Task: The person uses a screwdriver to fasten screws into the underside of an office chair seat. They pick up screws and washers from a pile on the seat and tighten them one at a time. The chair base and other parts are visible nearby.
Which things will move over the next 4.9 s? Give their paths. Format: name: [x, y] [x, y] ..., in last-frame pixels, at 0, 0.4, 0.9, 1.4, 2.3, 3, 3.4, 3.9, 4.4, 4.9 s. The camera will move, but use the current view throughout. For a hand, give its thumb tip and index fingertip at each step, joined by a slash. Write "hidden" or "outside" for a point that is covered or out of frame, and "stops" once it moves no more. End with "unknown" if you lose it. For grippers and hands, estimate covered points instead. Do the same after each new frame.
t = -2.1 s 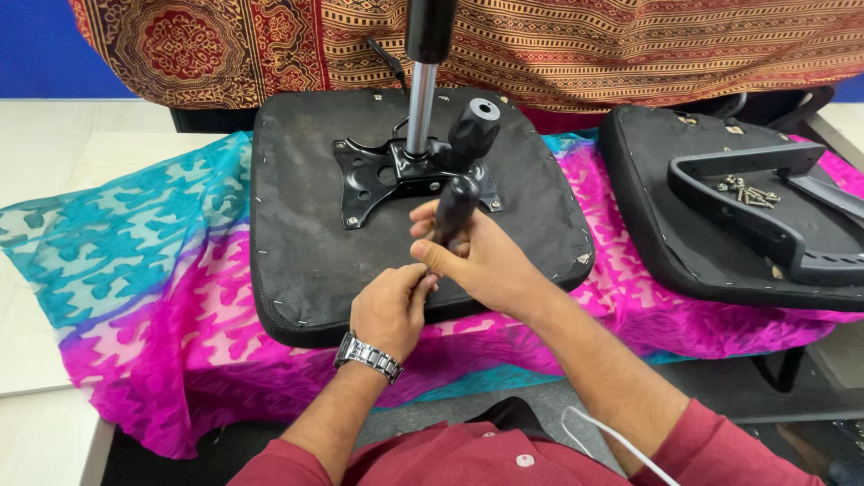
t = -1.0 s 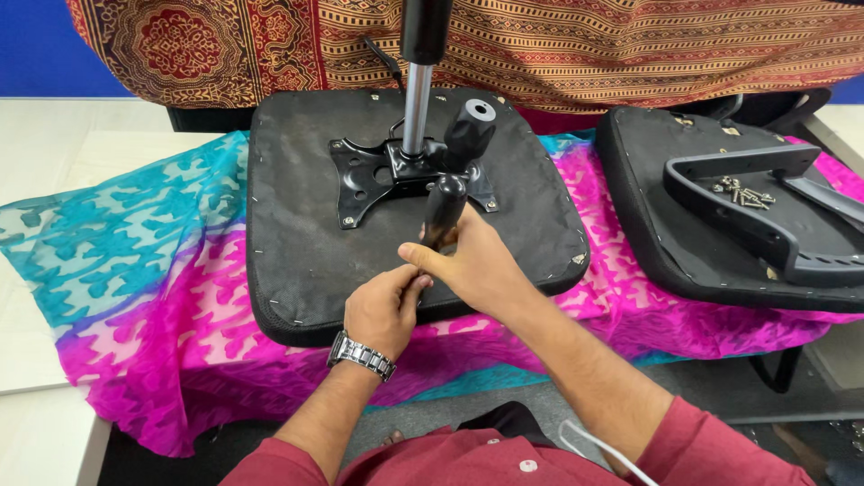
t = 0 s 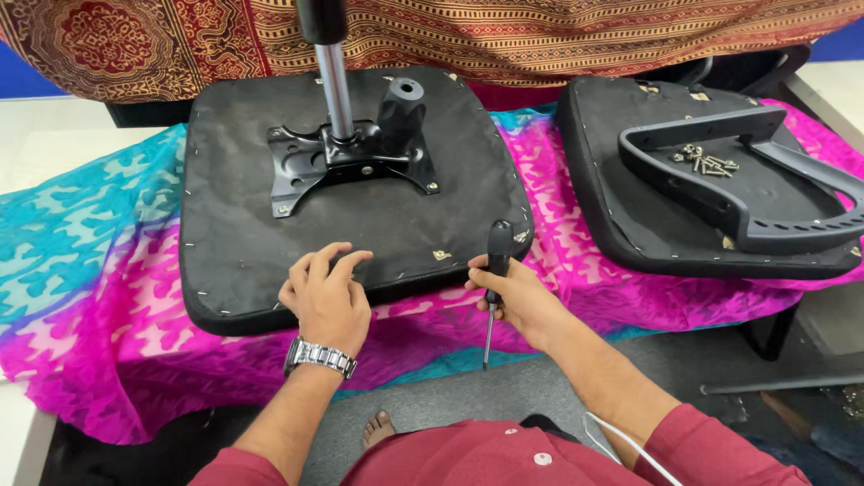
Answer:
black-handled screwdriver: [495, 277] [561, 243] [619, 215] [694, 180] [692, 162] [714, 149] [626, 147] [575, 168] [633, 185] [696, 180]
black plastic loop armrest: [736, 180] [736, 180] [736, 180] [736, 180] [717, 131] [623, 125] [517, 145] [450, 161] [441, 173] [441, 173]
silver screw: hidden hidden hidden hidden hidden [695, 134] [607, 136] [551, 162] [605, 185] [653, 176]
left hand: [353, 283]/[367, 259] [489, 282]/[503, 275] [571, 237]/[578, 235] [627, 174]/[592, 168] [623, 175]/[590, 173] [579, 170]/[536, 174] [501, 179]/[452, 187] [464, 189]/[410, 216] [547, 225]/[539, 233] [620, 244]/[620, 239]
right hand: [476, 272]/[472, 267] [535, 242]/[530, 248] [599, 216]/[589, 220] [674, 184]/[663, 185] [684, 171]/[690, 169] [694, 140]/[695, 141] [608, 141]/[604, 142] [556, 165]/[548, 167] [615, 183]/[610, 188] [668, 175]/[655, 175]

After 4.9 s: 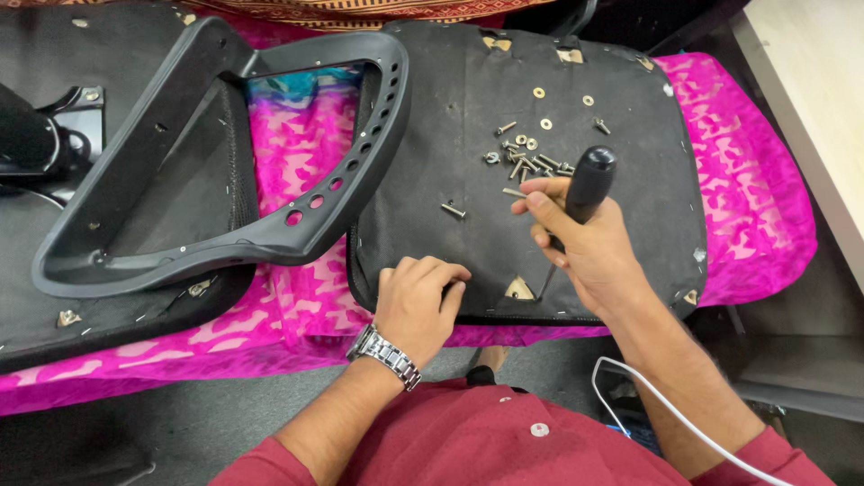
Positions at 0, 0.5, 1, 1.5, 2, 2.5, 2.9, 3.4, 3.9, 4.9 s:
black-handled screwdriver: [576, 209] [544, 259] [527, 268] [579, 210] [587, 210] [573, 215] [573, 219] [561, 225] [553, 222] [539, 244]
silver screw: [516, 193] [516, 284] [514, 283] [512, 282] [510, 282] [509, 285] [509, 279] [504, 279] [509, 285] [506, 292]
left hand: [460, 287]/[465, 278] [499, 286]/[503, 278] [510, 293]/[505, 282] [513, 288]/[510, 282] [514, 290]/[507, 280] [521, 293]/[509, 286] [519, 286]/[510, 276] [517, 287]/[511, 275] [518, 291]/[506, 284] [519, 298]/[509, 287]
right hand: [533, 198]/[524, 189] [524, 276]/[523, 285] [509, 288]/[518, 282] [566, 212]/[558, 204] [568, 218]/[561, 202] [541, 246]/[543, 191] [556, 247]/[547, 206] [544, 249]/[537, 218] [528, 255]/[542, 218] [524, 274]/[526, 247]

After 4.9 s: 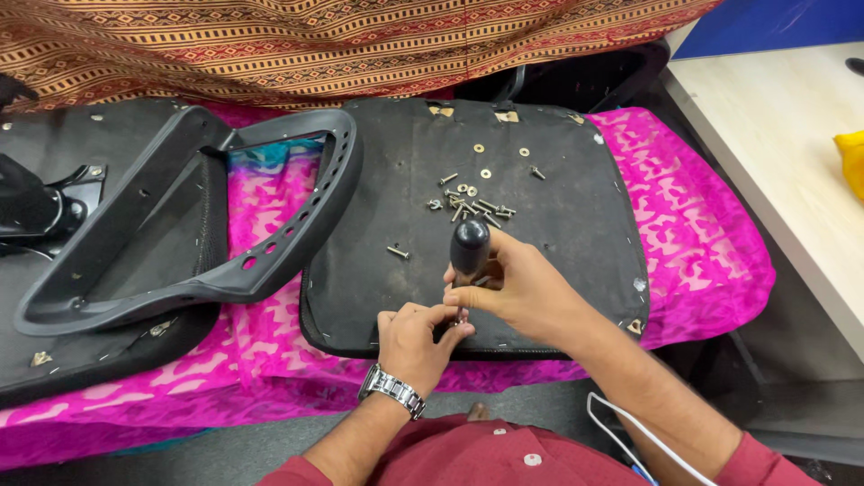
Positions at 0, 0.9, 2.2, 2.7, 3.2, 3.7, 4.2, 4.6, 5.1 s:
black-handled screwdriver: [467, 266] [474, 261] [475, 260] [472, 270] [475, 258] [482, 264] [489, 258] [470, 258] [451, 268]
right hand: [452, 296]/[457, 271] [463, 302]/[448, 273] [468, 299]/[452, 265] [459, 300]/[458, 275] [468, 298]/[452, 270] [459, 296]/[465, 274] [469, 292]/[458, 262] [465, 295]/[449, 265] [449, 311]/[448, 272]

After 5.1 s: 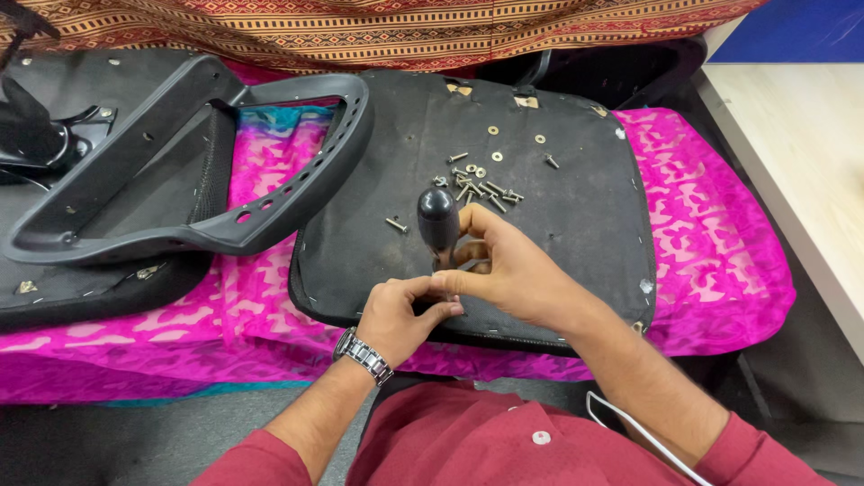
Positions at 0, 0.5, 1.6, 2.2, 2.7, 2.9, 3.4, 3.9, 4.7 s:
black-handled screwdriver: [441, 238] [460, 233] [464, 226] [455, 228] [461, 239] [451, 225] [448, 246] [458, 235] [468, 240]
right hand: [436, 280]/[438, 242] [438, 271]/[436, 246] [445, 264]/[436, 245] [449, 268]/[435, 241] [443, 271]/[450, 242] [448, 266]/[434, 241] [441, 283]/[438, 233] [446, 273]/[430, 252] [438, 277]/[439, 266]

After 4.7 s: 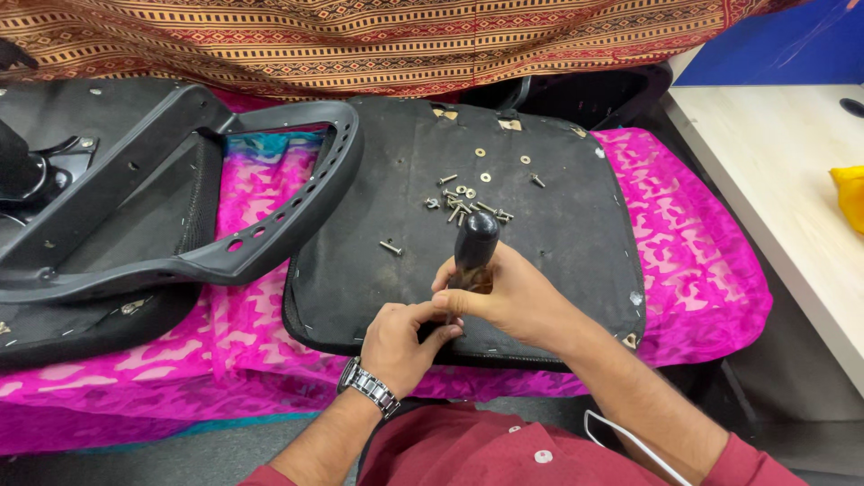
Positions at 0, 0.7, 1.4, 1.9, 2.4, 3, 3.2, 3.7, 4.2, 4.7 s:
black-handled screwdriver: [468, 261] [467, 263] [464, 269] [464, 254] [469, 263] [470, 262] [457, 257] [471, 262] [450, 251] [483, 263]
right hand: [440, 298]/[440, 286] [437, 300]/[437, 291] [441, 305]/[440, 283] [447, 290]/[439, 270] [449, 300]/[452, 278] [443, 305]/[455, 282] [447, 296]/[434, 273] [444, 300]/[453, 275] [449, 295]/[435, 267] [444, 299]/[448, 287]

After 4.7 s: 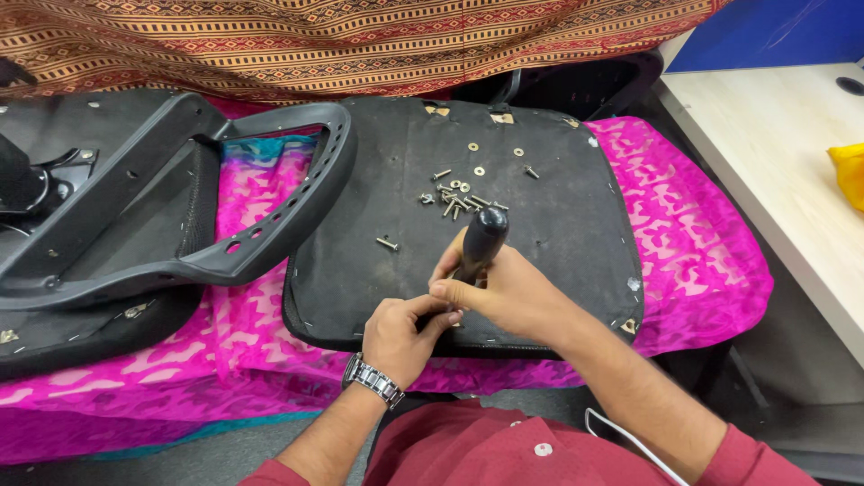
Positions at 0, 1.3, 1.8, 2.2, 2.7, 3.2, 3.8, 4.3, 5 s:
black-handled screwdriver: [475, 254] [472, 256] [452, 253] [458, 260] [455, 256] [461, 264] [452, 268] [455, 259] [465, 260]
right hand: [438, 290]/[442, 279] [439, 293]/[443, 281] [444, 289]/[438, 268] [445, 294]/[452, 262] [444, 288]/[433, 267] [440, 298]/[445, 273] [440, 303]/[448, 271] [445, 294]/[432, 267] [447, 298]/[437, 285]

